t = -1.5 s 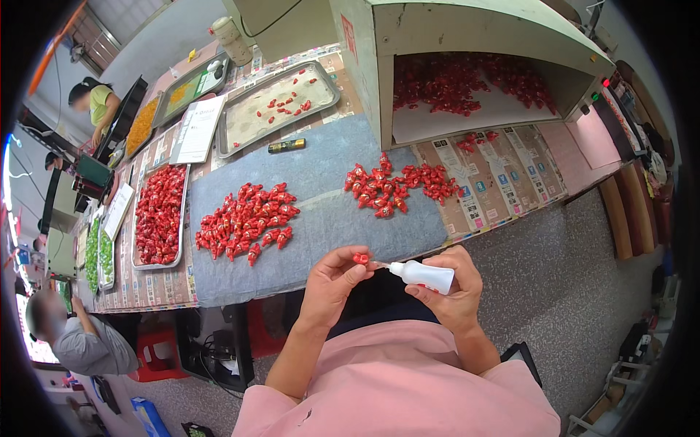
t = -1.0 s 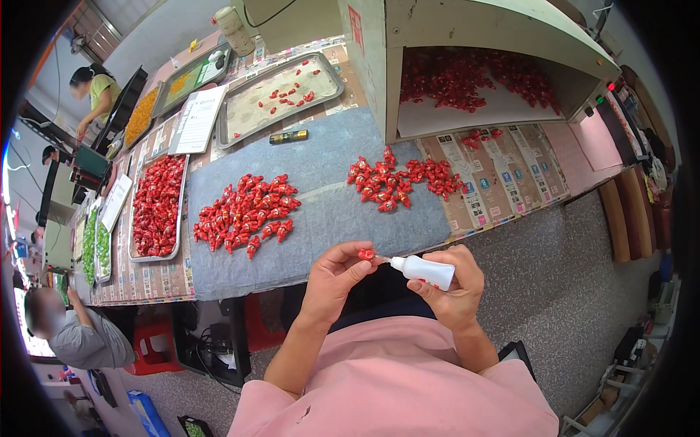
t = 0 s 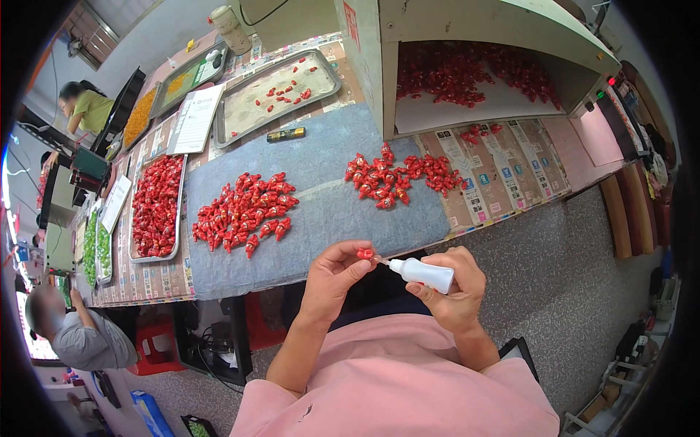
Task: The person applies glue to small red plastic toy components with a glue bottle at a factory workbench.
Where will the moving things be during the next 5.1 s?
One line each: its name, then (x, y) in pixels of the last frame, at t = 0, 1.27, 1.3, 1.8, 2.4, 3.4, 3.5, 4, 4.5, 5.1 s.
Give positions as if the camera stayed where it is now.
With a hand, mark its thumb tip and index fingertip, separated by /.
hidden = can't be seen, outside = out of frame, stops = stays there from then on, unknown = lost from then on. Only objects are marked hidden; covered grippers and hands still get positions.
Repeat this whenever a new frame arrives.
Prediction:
white glue bottle: (424, 274) (351, 225) stops
red plastic toy body: (365, 253) (340, 268) (341, 268) (363, 268) (363, 266) (380, 278) (380, 279) (383, 283) stops
small red plastic toy part: hidden hidden hidden (429, 185) (412, 213) (385, 275) (385, 276) (387, 282) stops
left hand: (367, 264)/(367, 245) (341, 278)/(337, 258) (342, 278)/(338, 258) (361, 278)/(360, 258) (359, 276)/(360, 254) (380, 285)/(376, 272) (380, 285)/(375, 274) (380, 286)/(376, 281) (378, 292)/(377, 282) (375, 290)/(374, 281)
right hand: (407, 286)/(425, 261) (348, 239)/(358, 209) (349, 239)/(360, 208) (430, 192)/(434, 183) (416, 222)/(412, 212) (392, 283)/(390, 275) (392, 283)/(391, 275) stops

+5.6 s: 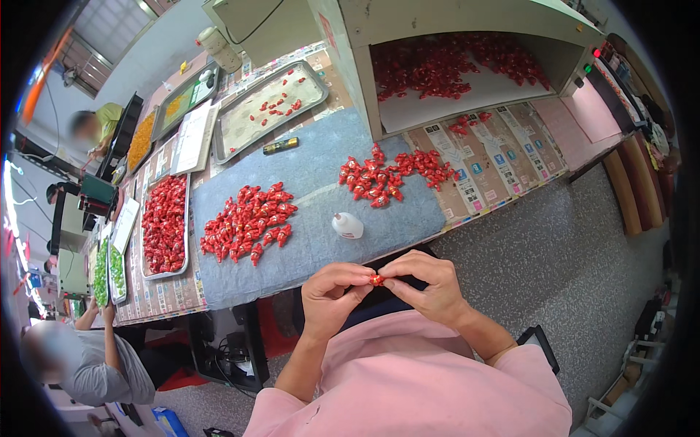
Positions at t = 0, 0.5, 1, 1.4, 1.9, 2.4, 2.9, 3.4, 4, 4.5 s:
white glue bottle: (348, 226) (348, 226) (359, 234) (426, 237) (426, 241) (438, 252) (429, 260) stops
red plastic toy body: (375, 281) (293, 237) stops
red plastic toy body: hidden hidden hidden hidden (346, 201) (359, 234) (371, 240) stops
left hand: (369, 288)/(367, 279) (293, 246)/(290, 237) (306, 243)/(301, 230) (359, 203)/(365, 186) (346, 210)/(348, 192) (353, 239)/(359, 224) (365, 245)/(371, 231) (368, 247)/(374, 233) stops
right hand: (388, 282)/(385, 273) (387, 247)/(386, 229) (355, 247)/(358, 218) (417, 244)/(423, 217) (414, 249)/(421, 220) (415, 264)/(441, 242) (406, 273)/(430, 248) stops

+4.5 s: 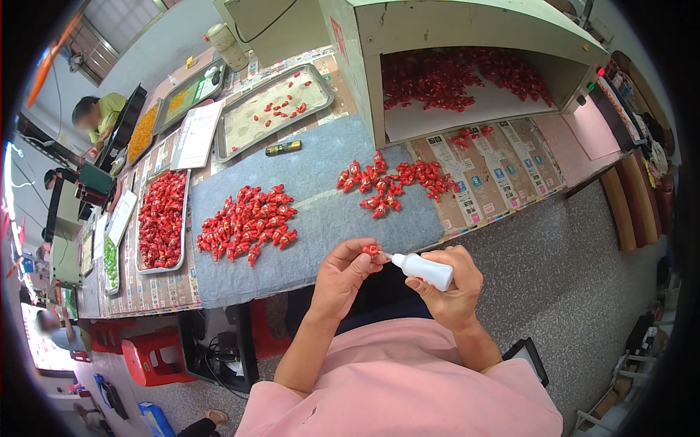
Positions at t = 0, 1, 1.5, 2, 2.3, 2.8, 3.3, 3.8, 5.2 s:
white glue bottle: (424, 270) (360, 229) stops
red plastic toy body: (371, 250) (349, 269) (360, 269) (363, 269) (365, 269) (373, 277) (380, 280) (378, 286) (353, 270)
small red plastic toy part: hidden hidden hidden (428, 188) (422, 204) (382, 272) (385, 279) (383, 288) (361, 268)
left hand: (366, 256)/(372, 242) (344, 275)/(347, 258) (355, 277)/(360, 261) unknown
right hand: (406, 281)/(426, 258) (409, 219)/(410, 198) (435, 198)/(430, 186) (436, 195)/(434, 184) (424, 214)/(423, 202) (388, 280)/(388, 271) (394, 285)/(392, 277) (392, 287)/(391, 283) (379, 281)/(377, 271)

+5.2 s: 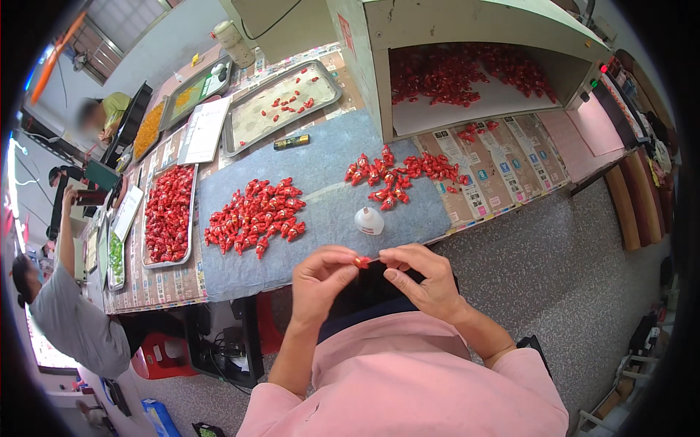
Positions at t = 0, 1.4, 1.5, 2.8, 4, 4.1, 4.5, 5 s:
white glue bottle: (369, 221) hidden hidden (426, 260) (424, 264) (424, 263) (425, 261) (395, 227)
red plastic toy body: (351, 172) (353, 179) (352, 180) (366, 243) (368, 246) (368, 245) (369, 245) (358, 249)
left hand: (355, 273)/(353, 261) (343, 185)/(349, 173) (343, 187)/(348, 176) (368, 253)/(365, 232) (371, 256)/(367, 236) (370, 255)/(368, 236) (371, 255)/(369, 236) (360, 258)/(356, 239)

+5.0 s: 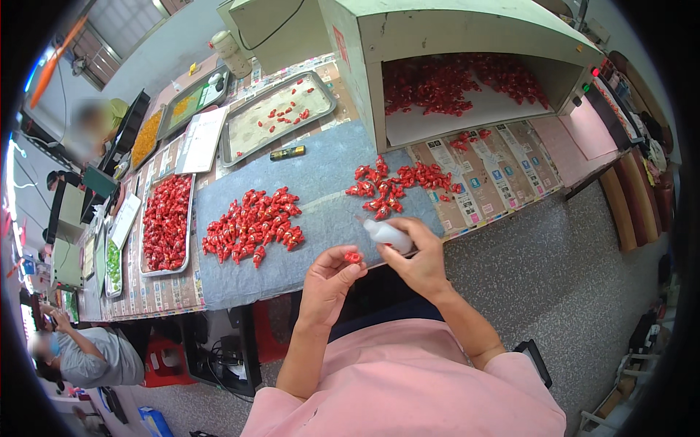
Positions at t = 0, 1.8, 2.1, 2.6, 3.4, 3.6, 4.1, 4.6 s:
white glue bottle: (389, 236) (363, 232) stops
red plastic toy body: (353, 258) (380, 279) (386, 281) (386, 286) (380, 284) (377, 282) (298, 234) (292, 234)
small red plastic toy part: hidden (386, 275) (391, 282) (392, 288) (385, 285) (382, 283) (306, 234) (300, 233)
left hand: (355, 267)/(351, 248) (382, 281)/(373, 275) (382, 282)/(378, 280) (384, 287)/(380, 285) (377, 288)/(372, 284) (376, 287)/(369, 282) (301, 240)/(296, 231) (292, 232)/(286, 219)
right hand: (383, 246)/(390, 225) (393, 274)/(389, 268) (394, 277)/(394, 268) (393, 282)/(401, 272) (388, 286)/(390, 279) (386, 284)/(387, 277) (392, 276)/(390, 270) (367, 246)/(374, 217)

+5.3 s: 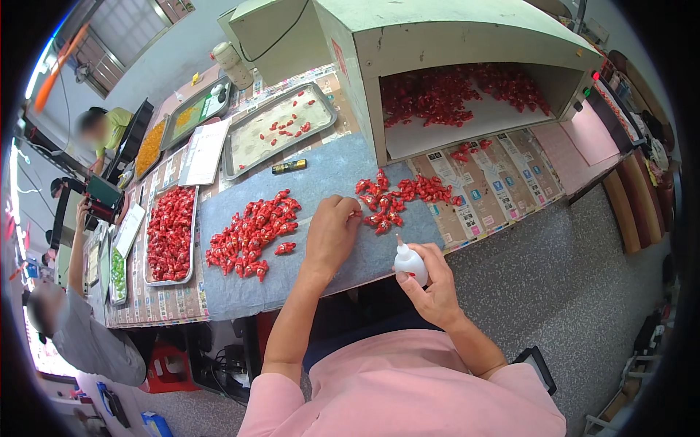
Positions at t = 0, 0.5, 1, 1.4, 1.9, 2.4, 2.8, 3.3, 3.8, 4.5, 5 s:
white glue bottle: (410, 265) (430, 271) (426, 280) (423, 280) (425, 283) (424, 284) (423, 283) (423, 281) (372, 252) (357, 246) (357, 246)
red plastic toy body: (355, 214) (360, 262) (367, 267) (369, 266) (369, 267) (370, 268) (369, 266) (369, 268) (346, 281) (356, 288) (361, 288)
left hand: (355, 219)/(358, 205) (354, 267)/(358, 252) (365, 275)/(367, 258) (367, 275)/(370, 259) (368, 275)/(370, 260) (368, 276)/(371, 261) (368, 274)/(371, 259) (368, 275)/(372, 261) (346, 289)/(347, 273) (354, 296)/(356, 280) (359, 296)/(360, 282)
right hand: (399, 275)/(406, 248) (411, 283)/(431, 258) (407, 292)/(427, 268) (405, 293)/(424, 269) (407, 294)/(426, 272) (405, 297)/(425, 273) (404, 295)/(421, 273) (404, 294)/(424, 271) (368, 261)/(376, 239) (420, 208)/(416, 199) (402, 215)/(403, 206)

